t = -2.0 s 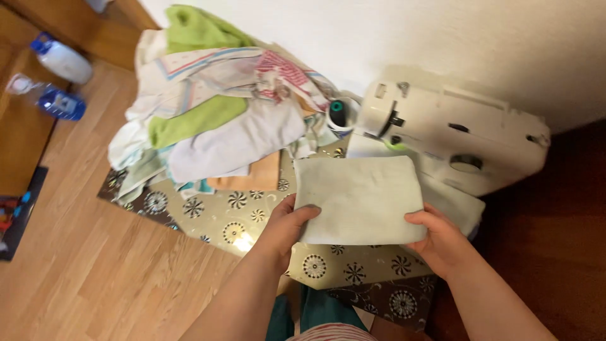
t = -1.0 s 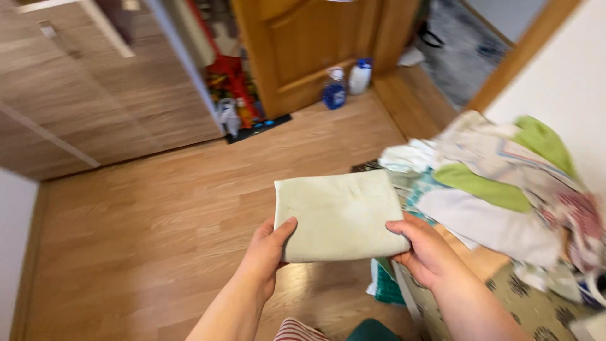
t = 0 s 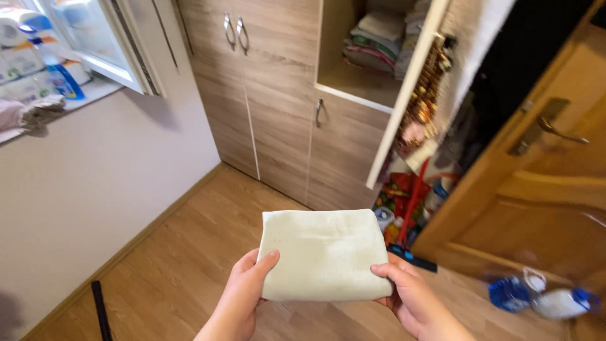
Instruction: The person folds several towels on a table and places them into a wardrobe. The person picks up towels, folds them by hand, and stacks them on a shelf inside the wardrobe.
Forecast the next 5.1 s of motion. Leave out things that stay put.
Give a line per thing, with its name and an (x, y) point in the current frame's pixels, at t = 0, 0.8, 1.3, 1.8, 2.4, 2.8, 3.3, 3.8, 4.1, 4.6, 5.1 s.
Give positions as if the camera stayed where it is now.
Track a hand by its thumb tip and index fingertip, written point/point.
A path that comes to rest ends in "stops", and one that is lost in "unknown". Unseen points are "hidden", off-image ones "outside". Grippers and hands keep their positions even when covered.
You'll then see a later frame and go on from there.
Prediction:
plain pale green folded towel: (324, 255) (288, 106) (334, 54) (365, 21) (376, 12) (379, 22) (387, 20) (383, 12) (381, 20) (382, 24) (378, 15)
left hand: (274, 253)/(286, 253) (256, 89)/(262, 96) (305, 38)/(310, 43) (338, 3)/(339, 9) (356, 3)/(355, 1) (361, 16)/(362, 10) (368, 14)/(365, 10) (381, 22)/(381, 20) (381, 24)/(382, 20) (379, 24)/(379, 19) (375, 28)/(379, 20)
right hand: (374, 270)/(369, 254) (321, 126)/(320, 121) (363, 71)/(367, 71) (392, 36)/(396, 35) (396, 18)/(400, 20) (394, 22)/(401, 21) (403, 18)/(417, 17) (379, 22)/(387, 11) (380, 14)/(386, 13) (390, 23)/(398, 20) (386, 37)/(390, 27)

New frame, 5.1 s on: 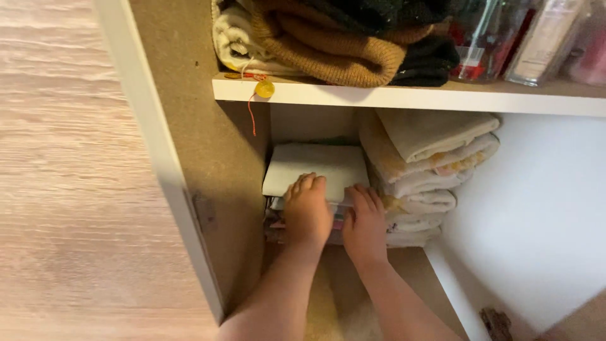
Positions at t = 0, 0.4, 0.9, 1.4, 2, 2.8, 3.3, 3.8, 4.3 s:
plain pale green folded towel: (315, 170) (325, 181) (325, 181) (325, 181) (325, 181) hidden hidden hidden hidden
left hand: (323, 199)/(323, 180) (349, 229)/(354, 226) (412, 338)/(421, 334) outside outside unknown
right hand: (352, 212)/(350, 189) (386, 259)/(377, 241) outside outside outside unknown

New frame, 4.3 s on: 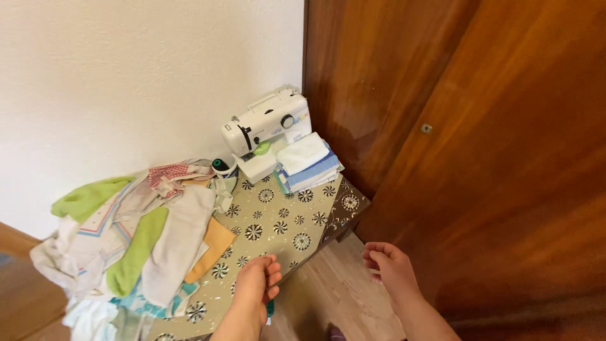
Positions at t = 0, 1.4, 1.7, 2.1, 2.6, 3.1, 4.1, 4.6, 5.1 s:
cream folded towel with stitched trim: (303, 152) (301, 145) (301, 147) (300, 141) (303, 140) (307, 140) outside outside hidden
left hand: (268, 261)/(274, 257) (289, 158)/(288, 164) (288, 157)/(287, 167) (285, 148)/(288, 156) (287, 147)/(288, 155) (292, 149)/(292, 158) outside unknown
right hand: (373, 254)/(365, 248) (320, 146)/(324, 145) (315, 143)/(324, 147) (313, 136)/(316, 142) (319, 135)/(319, 139) (325, 129)/(320, 134) (250, 291)/(232, 293) outside unknown

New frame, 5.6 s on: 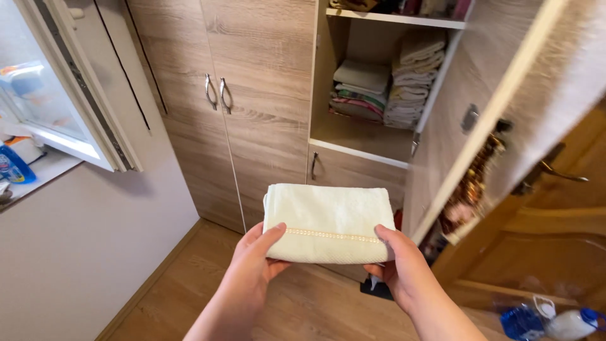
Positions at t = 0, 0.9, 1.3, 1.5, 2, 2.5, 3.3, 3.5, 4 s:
cream folded towel with stitched trim: (329, 224) (327, 105) (348, 82) (356, 68) (362, 61) (366, 62) (364, 56) (365, 58) (365, 67)
left hand: (281, 226)/(285, 222) (303, 106)/(300, 112) (329, 84)/(327, 85) (337, 69)/(336, 75) (347, 57)/(346, 69) (353, 64)/(350, 70) (350, 71)/(354, 59) (371, 61)/(372, 56) (358, 68)/(360, 66)
right hand: (379, 229)/(374, 230) (361, 124)/(364, 127) (381, 101)/(384, 104) (385, 84)/(388, 87) (382, 68)/(385, 76) (375, 61)/(388, 68) (377, 76)/(381, 65) (370, 58)/(372, 53) (369, 73)/(375, 70)

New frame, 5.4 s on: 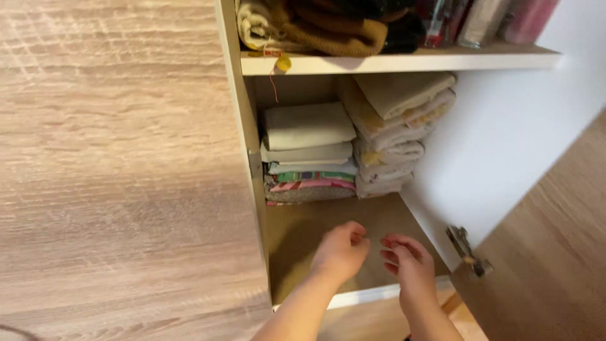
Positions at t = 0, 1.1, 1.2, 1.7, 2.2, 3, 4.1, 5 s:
left hand: (365, 242)/(366, 235) outside outside unknown
right hand: (395, 246)/(388, 239) outside outside unknown

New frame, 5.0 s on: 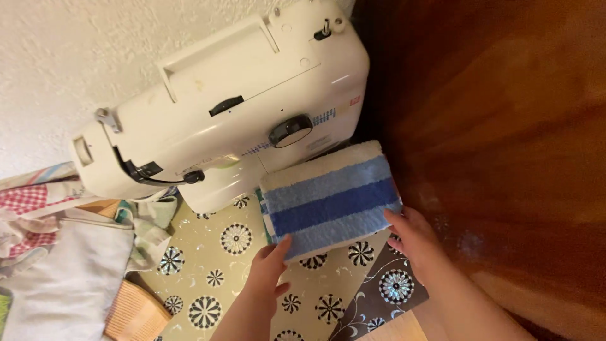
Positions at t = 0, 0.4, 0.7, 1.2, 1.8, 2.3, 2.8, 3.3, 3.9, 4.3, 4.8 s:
blue striped folded towel: (330, 201) (331, 195) (338, 203) (311, 264) outside outside hidden hidden hidden hidden hidden
left hand: (286, 234)/(276, 247) (293, 219)/(291, 225) (288, 239)/(287, 236) outside/(225, 320) outside unknown
right hand: (387, 213)/(385, 209) (381, 197)/(384, 191) (394, 205)/(395, 199) (399, 268)/(382, 247) outside outside unknown

